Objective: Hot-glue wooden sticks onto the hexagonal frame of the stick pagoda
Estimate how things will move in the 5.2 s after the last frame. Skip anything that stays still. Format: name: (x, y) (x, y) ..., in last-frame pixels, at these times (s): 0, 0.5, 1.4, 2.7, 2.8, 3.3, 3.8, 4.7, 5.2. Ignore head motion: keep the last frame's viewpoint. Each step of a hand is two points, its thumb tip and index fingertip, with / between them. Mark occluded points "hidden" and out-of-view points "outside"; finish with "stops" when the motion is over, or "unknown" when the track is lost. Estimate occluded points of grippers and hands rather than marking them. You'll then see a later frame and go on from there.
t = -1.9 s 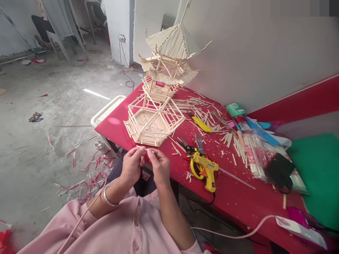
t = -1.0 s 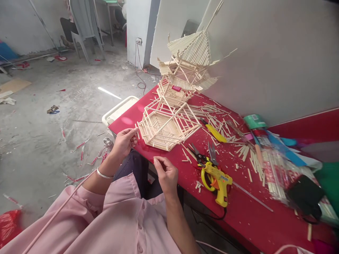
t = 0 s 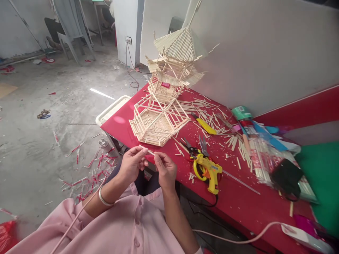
short wooden stick: (147, 150) (152, 147) (153, 145) (153, 145) (153, 145) (153, 145) (153, 145) (188, 158) (191, 152)
short wooden stick: hidden hidden hidden hidden hidden hidden hidden (200, 156) (219, 148)
left hand: (148, 149)/(144, 151) (154, 147)/(152, 151) (155, 145)/(154, 150) (156, 145)/(154, 149) (156, 145)/(154, 149) (156, 145)/(154, 150) (155, 145)/(154, 150) (194, 161)/(190, 158) (197, 153)/(192, 154)
right hand: (155, 155)/(153, 154) (156, 148)/(152, 150) (157, 146)/(153, 150) (156, 146)/(153, 149) (156, 146)/(153, 149) (157, 146)/(153, 149) (157, 147)/(153, 149) (206, 163)/(199, 159) (220, 153)/(219, 154)

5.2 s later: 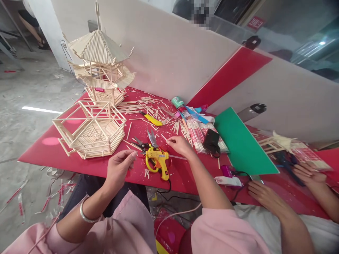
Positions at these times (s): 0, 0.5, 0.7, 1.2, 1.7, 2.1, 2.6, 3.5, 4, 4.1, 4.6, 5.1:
short wooden stick: (132, 153) (142, 143) (140, 146) (131, 154) (103, 175) (83, 178) (89, 176) (129, 157) (134, 149) (134, 148) (131, 151) (133, 155)
short wooden stick: hidden hidden hidden (167, 122) (110, 179) (96, 176) (100, 175) (167, 135) hidden hidden hidden hidden
short wooden stick: hidden hidden hidden hidden hidden hidden hidden hidden hidden hidden (171, 123) (157, 133)
left hand: (136, 153)/(135, 154) (146, 140)/(146, 144) (143, 143)/(143, 146) (137, 153)/(137, 156) (108, 175)/(112, 176) (88, 177)/(94, 177) (94, 175)/(98, 178) (135, 157)/(133, 158) (140, 148)/(136, 151) (141, 147)/(136, 151) (136, 149)/(134, 151) (137, 155)/(137, 157)
right hand: (166, 142)/(166, 144) (164, 134)/(162, 136) (177, 124)/(174, 124) (171, 119)/(169, 118) (102, 177)/(109, 175) (98, 186)/(101, 176) (107, 178)/(105, 173) (169, 140)/(168, 141) (179, 128)/(176, 127) (177, 128)/(176, 128) (175, 126)/(173, 126) (157, 137)/(155, 136)

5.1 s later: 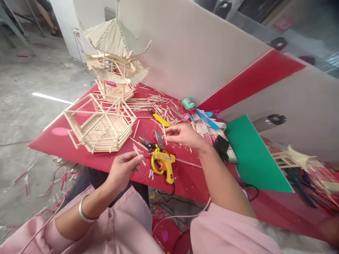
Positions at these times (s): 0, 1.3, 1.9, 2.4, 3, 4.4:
short wooden stick: (139, 155) (117, 175) (100, 172) (95, 165) (96, 159) (98, 157)
short wooden stick: (165, 134) (123, 171) (106, 172) (104, 163) (105, 157) (107, 155)
left hand: (144, 156)/(143, 157) (122, 177)/(124, 176) (102, 173)/(105, 172) (99, 168)/(99, 166) (101, 157)/(102, 160) (102, 156)/(103, 159)
right hand: (164, 138)/(162, 137) (123, 179)/(120, 168) (106, 181)/(109, 171) (110, 164)/(110, 161) (107, 155)/(109, 156) (110, 154)/(111, 156)

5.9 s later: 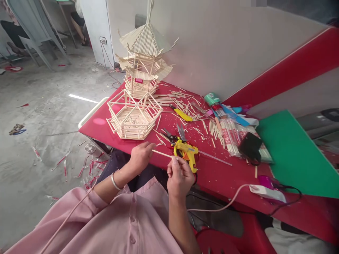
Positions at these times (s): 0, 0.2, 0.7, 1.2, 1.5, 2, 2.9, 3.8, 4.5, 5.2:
short wooden stick: hidden hidden (165, 156) (168, 158) (173, 155) (172, 148) (179, 149) (169, 155) (179, 142) (173, 150)
short wooden stick: (163, 154) (169, 161) hidden hidden hidden hidden hidden hidden hidden hidden
short wooden stick: hidden hidden hidden hidden hidden hidden hidden (174, 158) (220, 128) hidden
yellow hot glue gun: (188, 152) (188, 152) (189, 152) (209, 146) (210, 145) (207, 147) stops
left hand: (153, 150)/(156, 149) (155, 148)/(160, 147) (165, 160)/(167, 162) (168, 163)/(167, 164) (174, 157)/(175, 158) (172, 150)/(167, 154) (185, 146)/(177, 148) (173, 154)/(168, 156) (185, 141)/(178, 145) (178, 148)/(173, 151)
right hand: (174, 158)/(170, 159) (177, 164)/(175, 163) (190, 161)/(194, 153) (205, 158)/(216, 149) (208, 152)/(216, 147) (183, 150)/(189, 142) (222, 144)/(224, 142) (177, 157)/(173, 156) (221, 137)/(220, 135) (207, 139)/(205, 141)

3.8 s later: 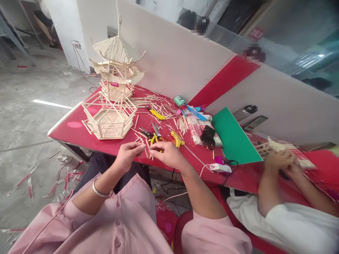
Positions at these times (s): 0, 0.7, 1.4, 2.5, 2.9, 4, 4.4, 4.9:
short wooden stick: (144, 147) (153, 136) (147, 142) (142, 138) (142, 139) (134, 143) stops
short wooden stick: (149, 150) (187, 124) hidden hidden hidden hidden hidden hidden
short wooden stick: hidden hidden hidden hidden hidden (138, 144) (136, 141) (171, 120)
left hand: (147, 145)/(144, 148) (156, 134)/(152, 139) (151, 140)/(148, 144) (145, 135)/(142, 139) (146, 134)/(143, 139) (135, 138)/(137, 141) (134, 139)/(135, 138) (136, 139)/(135, 142)
right hand: (152, 149)/(149, 148) (188, 131)/(187, 130) (177, 133)/(176, 135) (176, 115)/(175, 118) (174, 115)/(175, 117) (135, 143)/(135, 136) (133, 139)/(136, 133) (170, 124)/(169, 121)

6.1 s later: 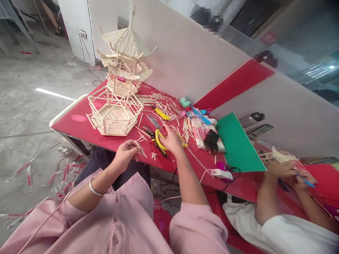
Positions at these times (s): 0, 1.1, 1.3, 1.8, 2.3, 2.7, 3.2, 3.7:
short wooden stick: (140, 149) (116, 136) (117, 136) (116, 135) (116, 135) (116, 135) (130, 151) (139, 156)
yellow-handled scissors: (158, 137) (152, 122) stops
red-handled scissors: (162, 130) (158, 119) stops
black and yellow pruning shears: (153, 136) (158, 139) (163, 144) (152, 152) (140, 155) (129, 161) (145, 172) (149, 171)
left hand: (143, 147)/(138, 148) (115, 134)/(116, 140) (117, 133)/(117, 140) (115, 133)/(114, 140) (116, 133)/(114, 140) (115, 133)/(114, 140) (132, 156)/(135, 154) (139, 162)/(141, 165)
right hand: (158, 135)/(162, 125) (156, 145)/(161, 133) (157, 149)/(162, 138) (151, 155)/(137, 148) (137, 163)/(127, 152) (121, 181)/(118, 161) (145, 186)/(146, 162) (149, 184)/(149, 160)

